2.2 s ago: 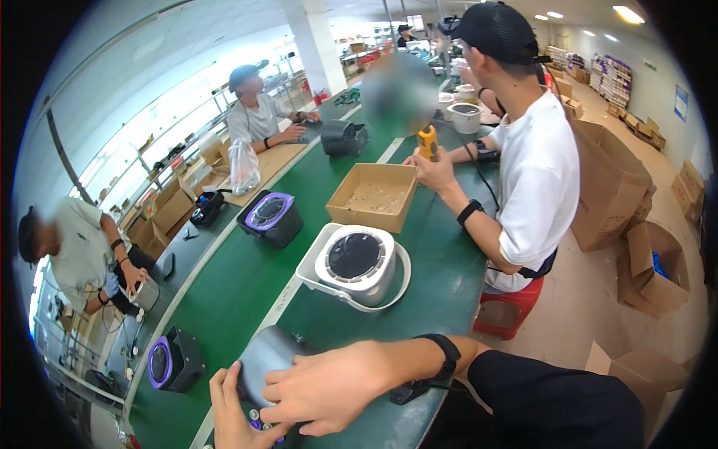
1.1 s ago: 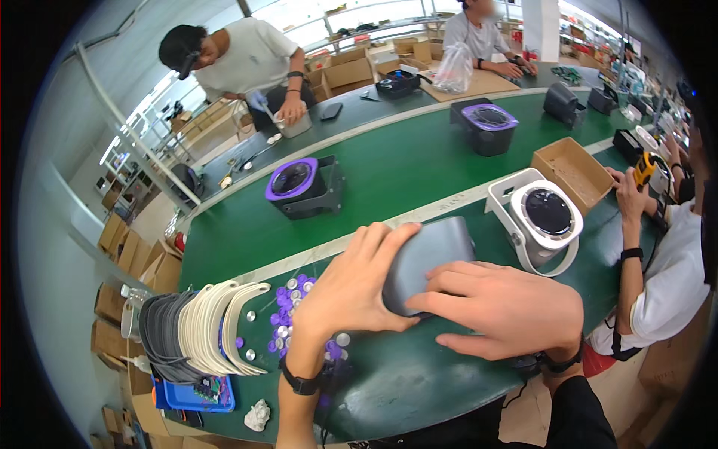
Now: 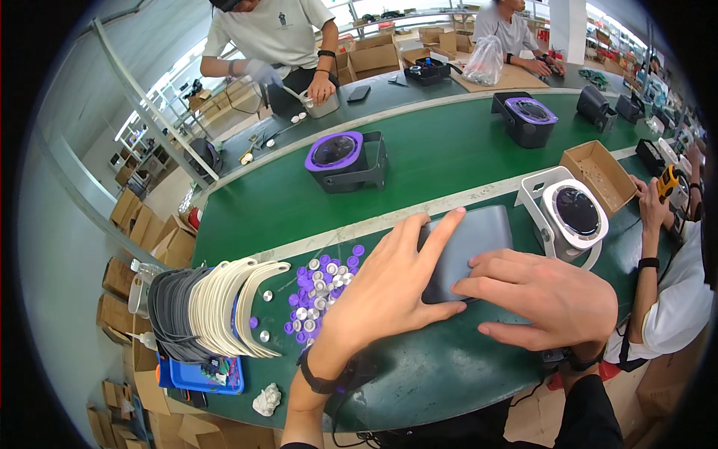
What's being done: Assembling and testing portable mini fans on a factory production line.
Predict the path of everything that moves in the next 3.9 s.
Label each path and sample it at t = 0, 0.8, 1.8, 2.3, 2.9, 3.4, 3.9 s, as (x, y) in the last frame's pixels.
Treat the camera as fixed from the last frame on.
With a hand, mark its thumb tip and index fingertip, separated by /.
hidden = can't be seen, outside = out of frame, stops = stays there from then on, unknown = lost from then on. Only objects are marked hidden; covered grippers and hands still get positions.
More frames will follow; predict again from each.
dark gray mini fan with purple ring: (466, 249) (468, 265) (459, 263) (454, 259) (443, 260) (462, 261) (464, 259)
left hand: (453, 305)/(456, 209) (448, 304)/(455, 211) (440, 302)/(445, 208) (434, 300)/(438, 206) (436, 295)/(441, 208) (444, 302)/(441, 213) (446, 299)/(444, 209)
right hand: (489, 331)/(467, 290) (493, 299)/(470, 225) (479, 295)/(457, 208) (459, 292)/(434, 199) (469, 290)/(446, 204) (483, 293)/(461, 206) unknown

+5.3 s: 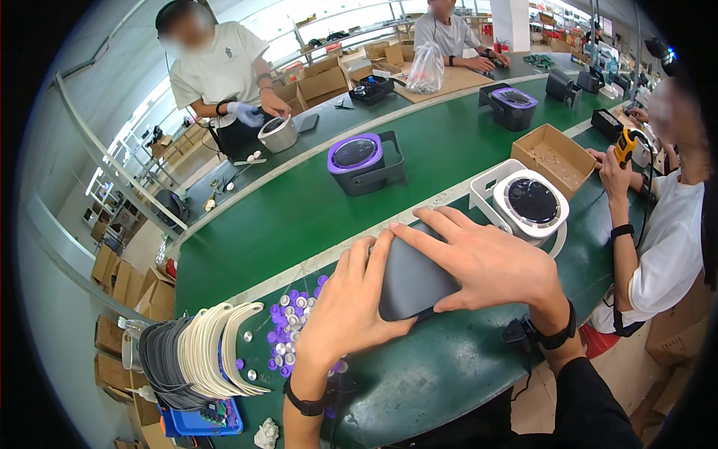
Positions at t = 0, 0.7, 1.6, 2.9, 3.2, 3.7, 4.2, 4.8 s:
dark gray mini fan with purple ring: (415, 275) (418, 270) (443, 277) stops
dark gray mini fan with purple ring and handle: (363, 164) (363, 164) (385, 157) (343, 193) (348, 190) (353, 187) (359, 183) (367, 179)
left hand: (407, 315)/(388, 229) (312, 241)/(310, 212) (416, 185)/(391, 181) (357, 191)/(340, 173) (361, 188)/(345, 173) (368, 188)/(352, 168) (373, 184)/(357, 165) (383, 179)/(365, 160)

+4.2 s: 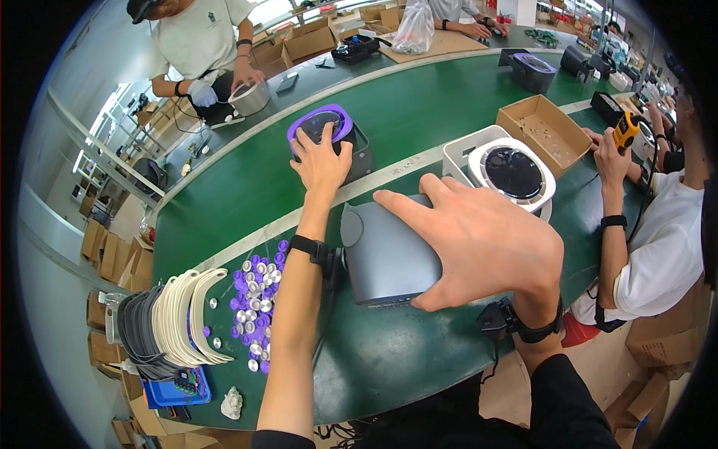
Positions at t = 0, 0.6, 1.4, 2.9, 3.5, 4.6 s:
dark gray mini fan with purple ring and handle: (329, 144) (338, 139) (353, 137) (372, 128) (425, 105) (425, 105)
left hand: (344, 145)/(328, 124) (355, 139)/(337, 119) (329, 151)/(324, 150) (373, 132)/(369, 95) (352, 137)/(341, 158) (390, 259)/(380, 169)
right hand: (431, 279)/(409, 207) (432, 278)/(406, 202) (429, 285)/(393, 193) (425, 284)/(389, 199) (426, 287)/(398, 205) (422, 289)/(392, 195)

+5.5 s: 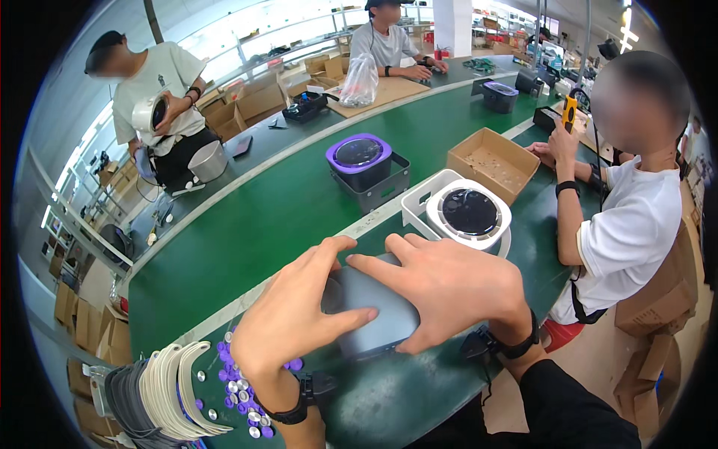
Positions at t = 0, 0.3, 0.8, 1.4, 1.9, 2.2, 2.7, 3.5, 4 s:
dark gray mini fan with purple ring: (372, 309) (373, 305) (367, 311) (367, 309) (363, 309) (366, 305) (374, 308) (381, 294) (211, 214)
left hand: (372, 319)/(348, 245) (375, 317)/(353, 243) (360, 320)/(330, 252) (335, 290)/(318, 259) (277, 205)/(268, 248) (227, 201)/(266, 241) (175, 211)/(236, 169) (374, 335)/(355, 227) (224, 243)/(206, 217)
right hand: (408, 338)/(363, 260) (407, 332)/(364, 253) (407, 334)/(362, 260) (406, 333)/(363, 260) (405, 334)/(364, 259) (408, 332)/(366, 254) (411, 335)/(367, 255) (405, 319)/(368, 244) (373, 355)/(339, 316)

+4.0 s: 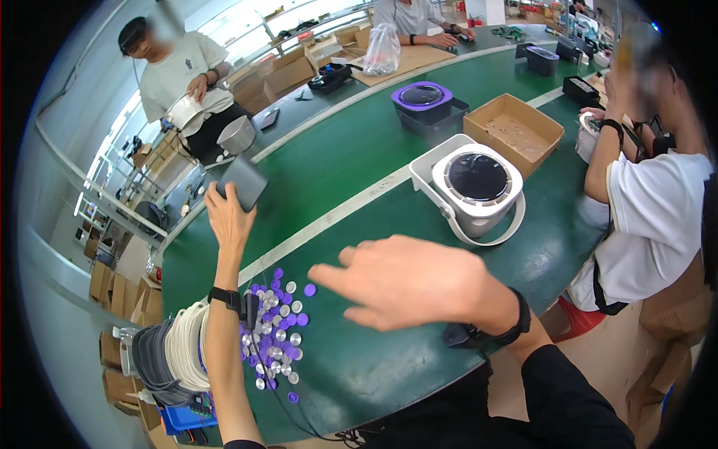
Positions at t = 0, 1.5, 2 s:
dark gray mini fan with purple ring: (241, 183) (262, 182) (262, 182)
left hand: (252, 208)/(235, 186) (379, 416)/(377, 411) (354, 387)/(354, 381)
right hand: (362, 310)/(336, 271) (592, 418)/(599, 402) (554, 424)/(555, 424)

